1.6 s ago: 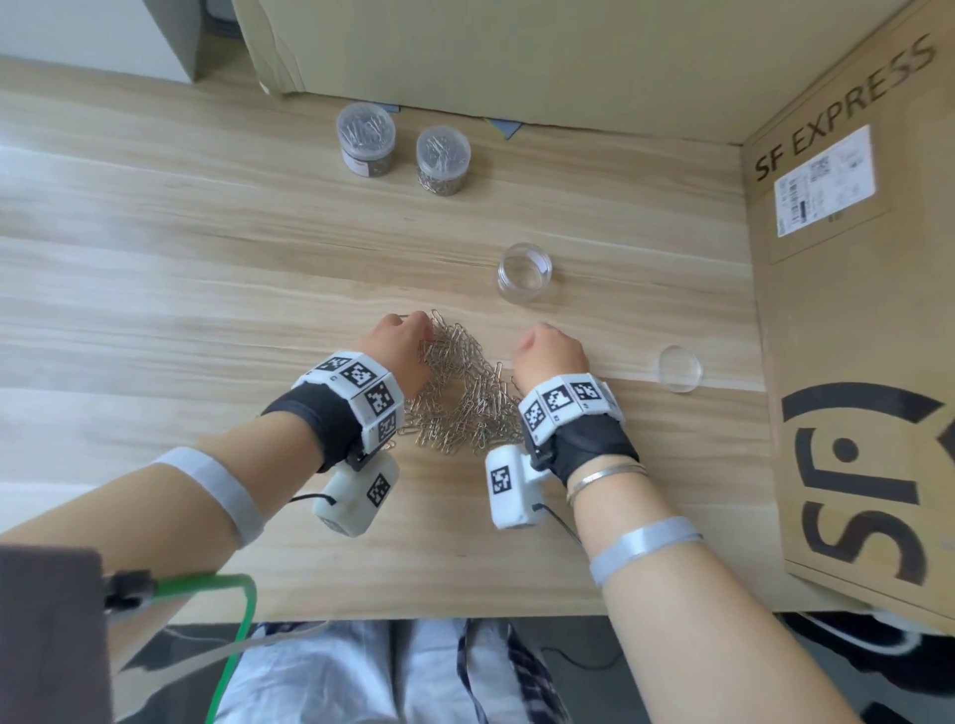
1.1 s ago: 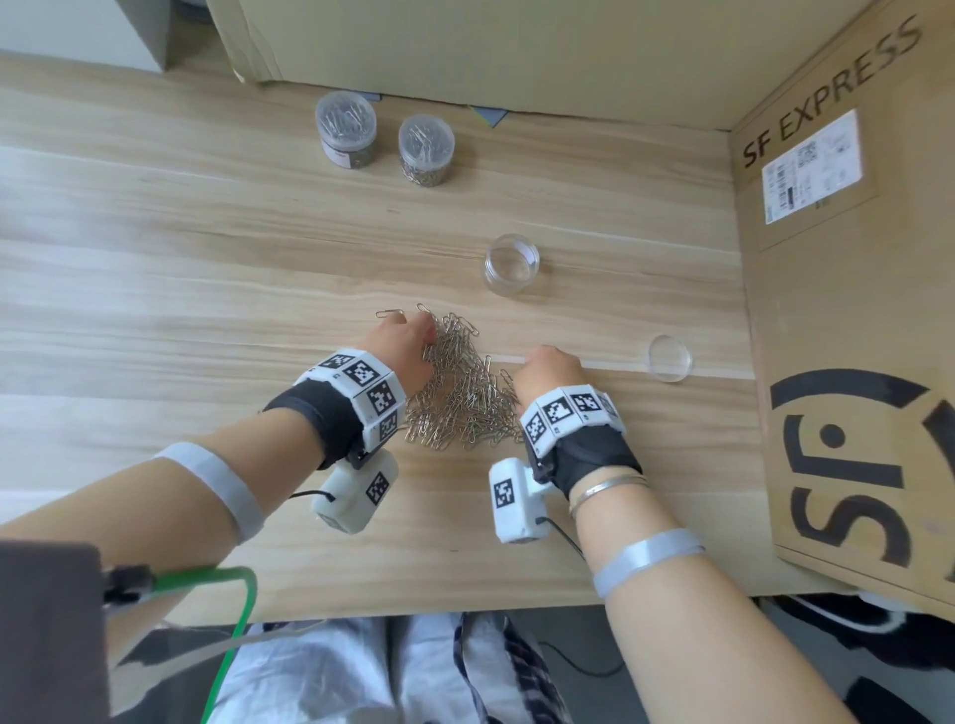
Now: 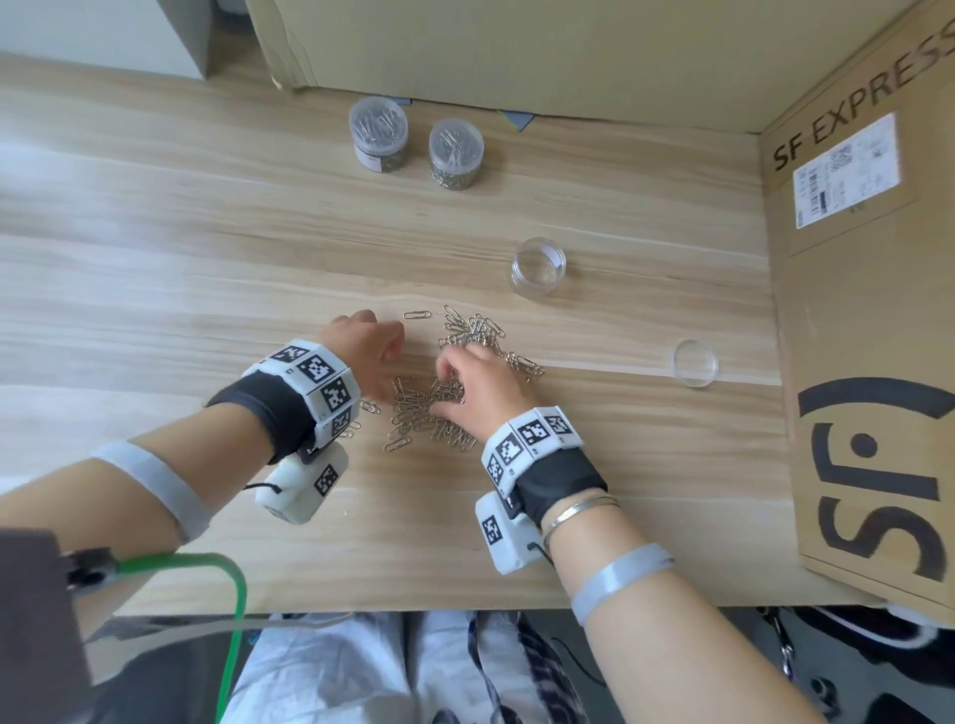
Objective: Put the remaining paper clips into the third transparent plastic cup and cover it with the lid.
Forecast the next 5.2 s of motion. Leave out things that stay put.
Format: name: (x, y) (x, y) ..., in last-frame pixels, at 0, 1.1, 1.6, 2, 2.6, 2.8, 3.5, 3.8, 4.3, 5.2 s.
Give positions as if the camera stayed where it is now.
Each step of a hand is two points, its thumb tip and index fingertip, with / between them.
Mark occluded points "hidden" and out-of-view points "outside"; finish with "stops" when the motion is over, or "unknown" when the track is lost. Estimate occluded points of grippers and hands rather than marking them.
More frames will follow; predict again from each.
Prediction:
bunch of silver paper clips: (448, 385) (453, 379) (479, 380) (480, 379) (492, 348) (501, 337) (550, 241) (536, 250) (530, 259) (553, 259)
left hand: (393, 400)/(393, 358) (407, 414)/(417, 336) (462, 372)/(455, 343) (459, 418)/(489, 311) (477, 351)/(485, 320) (481, 339)/(489, 318) (493, 304)/(496, 294) (494, 295)/(497, 288) (531, 261)/(532, 253) (540, 221)/(553, 228)
right hand: (427, 411)/(441, 383) (463, 368)/(473, 350) (524, 360)/(521, 356) (476, 432)/(496, 321) (505, 364)/(505, 336) (519, 346)/(510, 323) (549, 243)/(541, 231) (540, 253)/(529, 244) (592, 238)/(579, 239) (598, 317)/(578, 311)

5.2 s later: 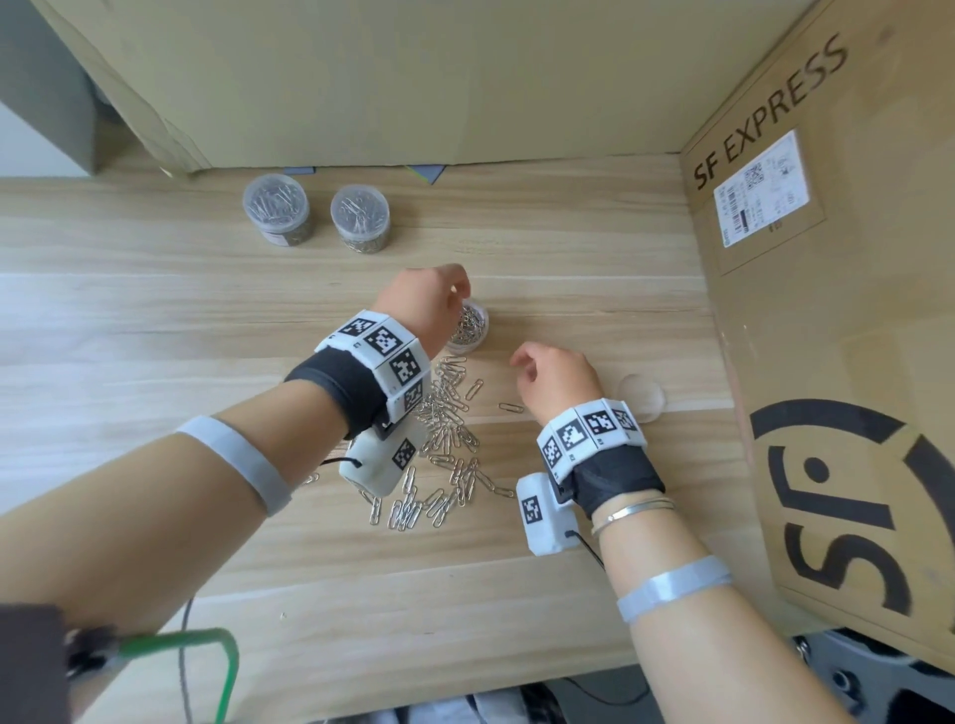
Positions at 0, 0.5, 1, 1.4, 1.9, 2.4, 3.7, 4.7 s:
bunch of silver paper clips: (467, 321) (436, 416) (427, 407) (431, 399) (451, 366) (457, 310) (421, 459) (421, 459)
left hand: (449, 284)/(466, 287) (407, 407)/(422, 357) (410, 422)/(416, 372) (415, 397)/(422, 380) (431, 358)/(435, 348) (433, 303)/(436, 297) (381, 309)/(424, 278) (373, 394)/(415, 384)
right hand: (529, 369)/(510, 362) (454, 404)/(461, 375) (431, 432)/(435, 386) (424, 417)/(429, 391) (458, 376)/(444, 354) (459, 323)/(449, 299) (505, 357)/(481, 343) (463, 392)/(440, 368)

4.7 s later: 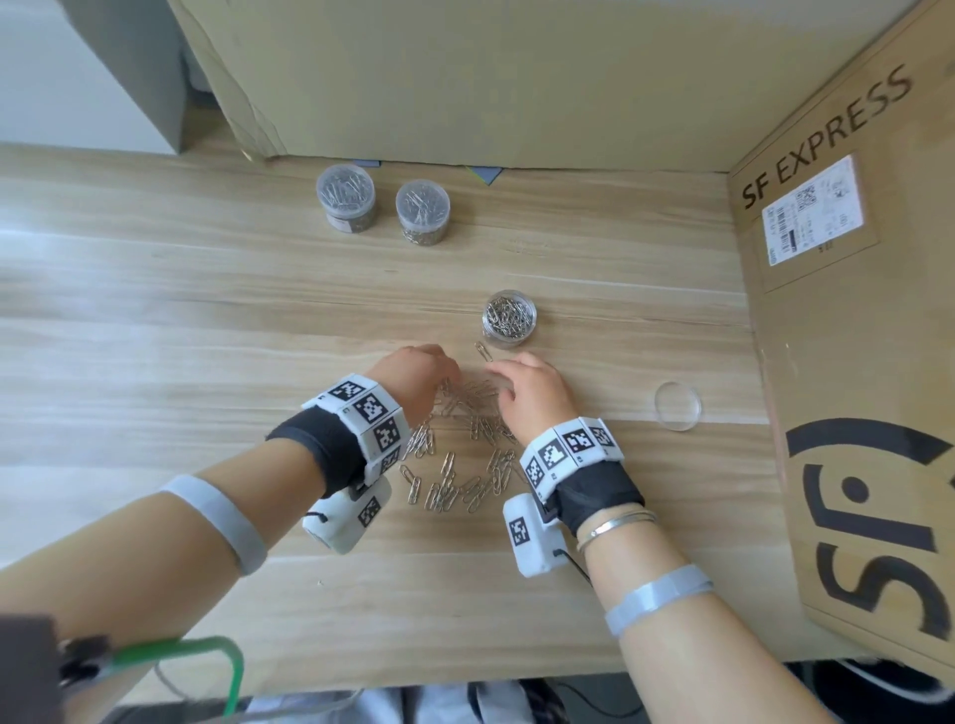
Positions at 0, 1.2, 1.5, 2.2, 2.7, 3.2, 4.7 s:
bunch of silver paper clips: (460, 448) (450, 448) (447, 439) (458, 438) (463, 438) (460, 436) (464, 413)
left hand: (421, 378)/(460, 373) (414, 431)/(423, 372) (398, 451)/(428, 370) (422, 404)/(402, 403) (452, 417)/(425, 435) (442, 489)/(440, 446) (443, 451)/(441, 361)
right hand: (507, 383)/(485, 359) (489, 405)/(476, 385) (464, 477)/(460, 381) (511, 419)/(521, 455) (533, 421)/(543, 463) (484, 415)/(500, 437) (461, 458)/(488, 396)

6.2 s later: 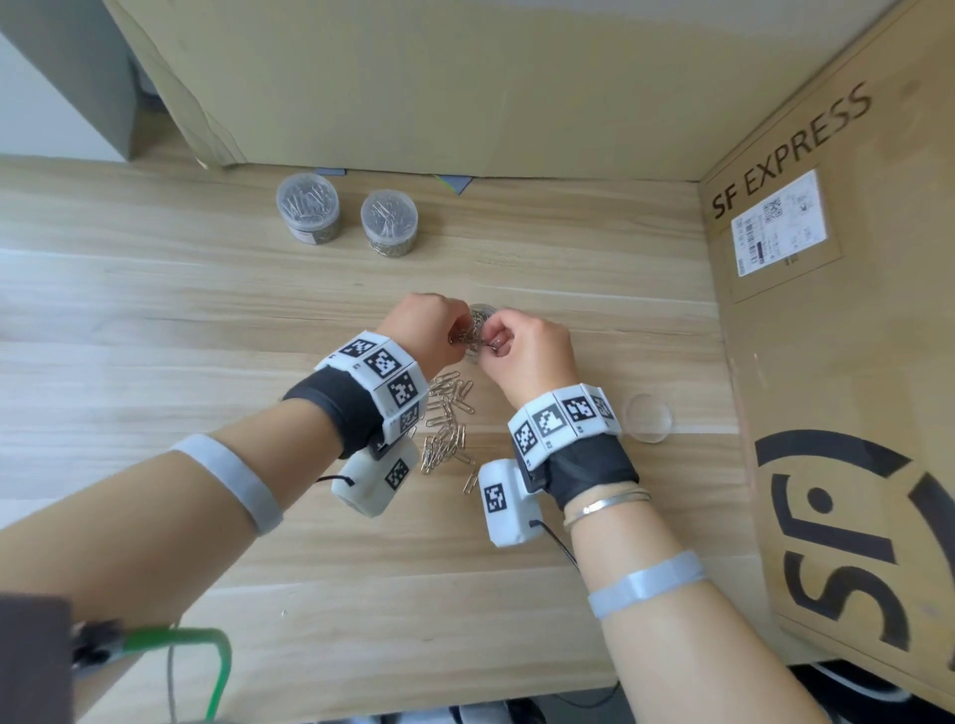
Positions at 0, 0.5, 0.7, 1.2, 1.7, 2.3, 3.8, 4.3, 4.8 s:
bunch of silver paper clips: (473, 334) (488, 320) (485, 329) (439, 423) (437, 419) (441, 409) (441, 430) stops
left hand: (461, 338)/(465, 325) (481, 317)/(480, 312) (485, 326)/(484, 312) (438, 347)/(440, 323) (419, 462)/(429, 372) (421, 402)/(433, 387) (434, 294)/(448, 282) (402, 355)/(416, 356) (401, 460)/(420, 392)
right hand: (483, 349)/(477, 341) (506, 329)/(510, 321) (518, 336)/(514, 332) (490, 387)/(491, 376) (438, 452)/(445, 385) (460, 411)/(451, 404) (513, 354)/(513, 349) (491, 390)/(488, 385) (438, 455)/(453, 393)

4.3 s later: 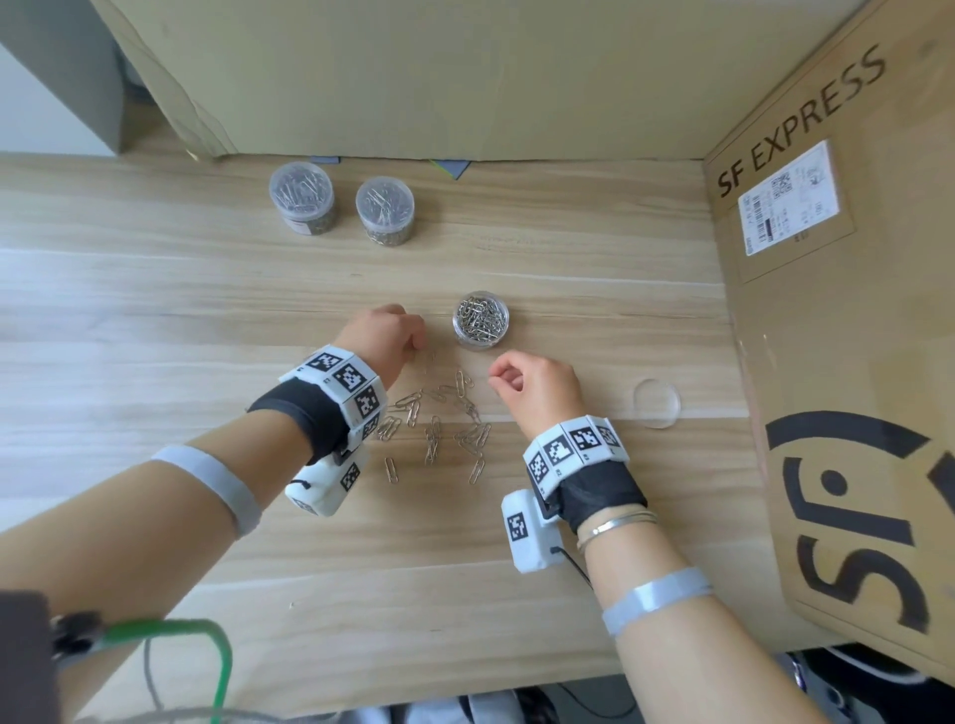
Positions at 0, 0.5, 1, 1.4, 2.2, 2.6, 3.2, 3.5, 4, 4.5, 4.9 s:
bunch of silver paper clips: (442, 421) (437, 421) (439, 407) (440, 404) (478, 315) (445, 420) (445, 420) (437, 412) (431, 410) (428, 410) (488, 363)
left hand: (403, 345)/(417, 345) (404, 451)/(422, 382) (431, 413)/(433, 380) (431, 395)/(431, 386) (400, 390)/(426, 378) (466, 297)/(464, 298) (414, 351)/(457, 333) (422, 432)/(441, 376) (409, 414)/(431, 385) (413, 402)/(422, 397) (417, 402)/(417, 396)
right hand: (494, 378)/(491, 373) (442, 445)/(456, 382) (447, 425)/(443, 395) (454, 408)/(448, 395) (490, 314)/(481, 307) (521, 327)/(512, 325) (465, 387)/(461, 358) (433, 443)/(445, 384) (442, 422)/(437, 398) (442, 415)/(441, 401) (475, 369)/(469, 369)

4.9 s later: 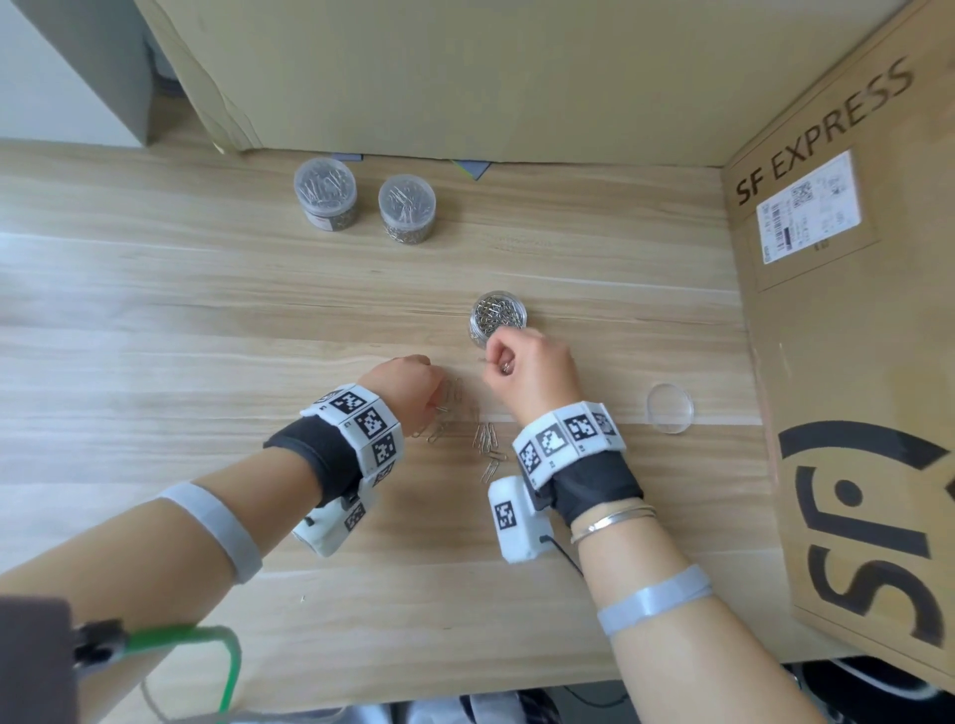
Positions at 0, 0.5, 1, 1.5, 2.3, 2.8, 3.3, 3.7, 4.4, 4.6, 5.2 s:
bunch of silver paper clips: (506, 363) (495, 316) (474, 435) (474, 435) (470, 411) (467, 405) (474, 346) (505, 311) (498, 315) stops
left hand: (432, 400)/(432, 394) (453, 426)/(456, 371) (439, 428)/(444, 370) (446, 429)/(455, 397) (453, 415)/(460, 374) (453, 393)/(451, 388) (463, 348)/(477, 348) (494, 312)/(507, 302) (477, 303)/(511, 275) (462, 299)/(483, 279) (431, 376)/(454, 358)
right hand: (492, 368)/(486, 368) (505, 314)/(498, 305) (532, 386)/(529, 381) (523, 403)/(521, 405) (482, 421)/(477, 400) (487, 408)/(480, 396) (487, 401)/(481, 390) (491, 397)/(485, 389) (498, 394)/(488, 384) (520, 382)/(507, 377) (510, 363)/(512, 352)

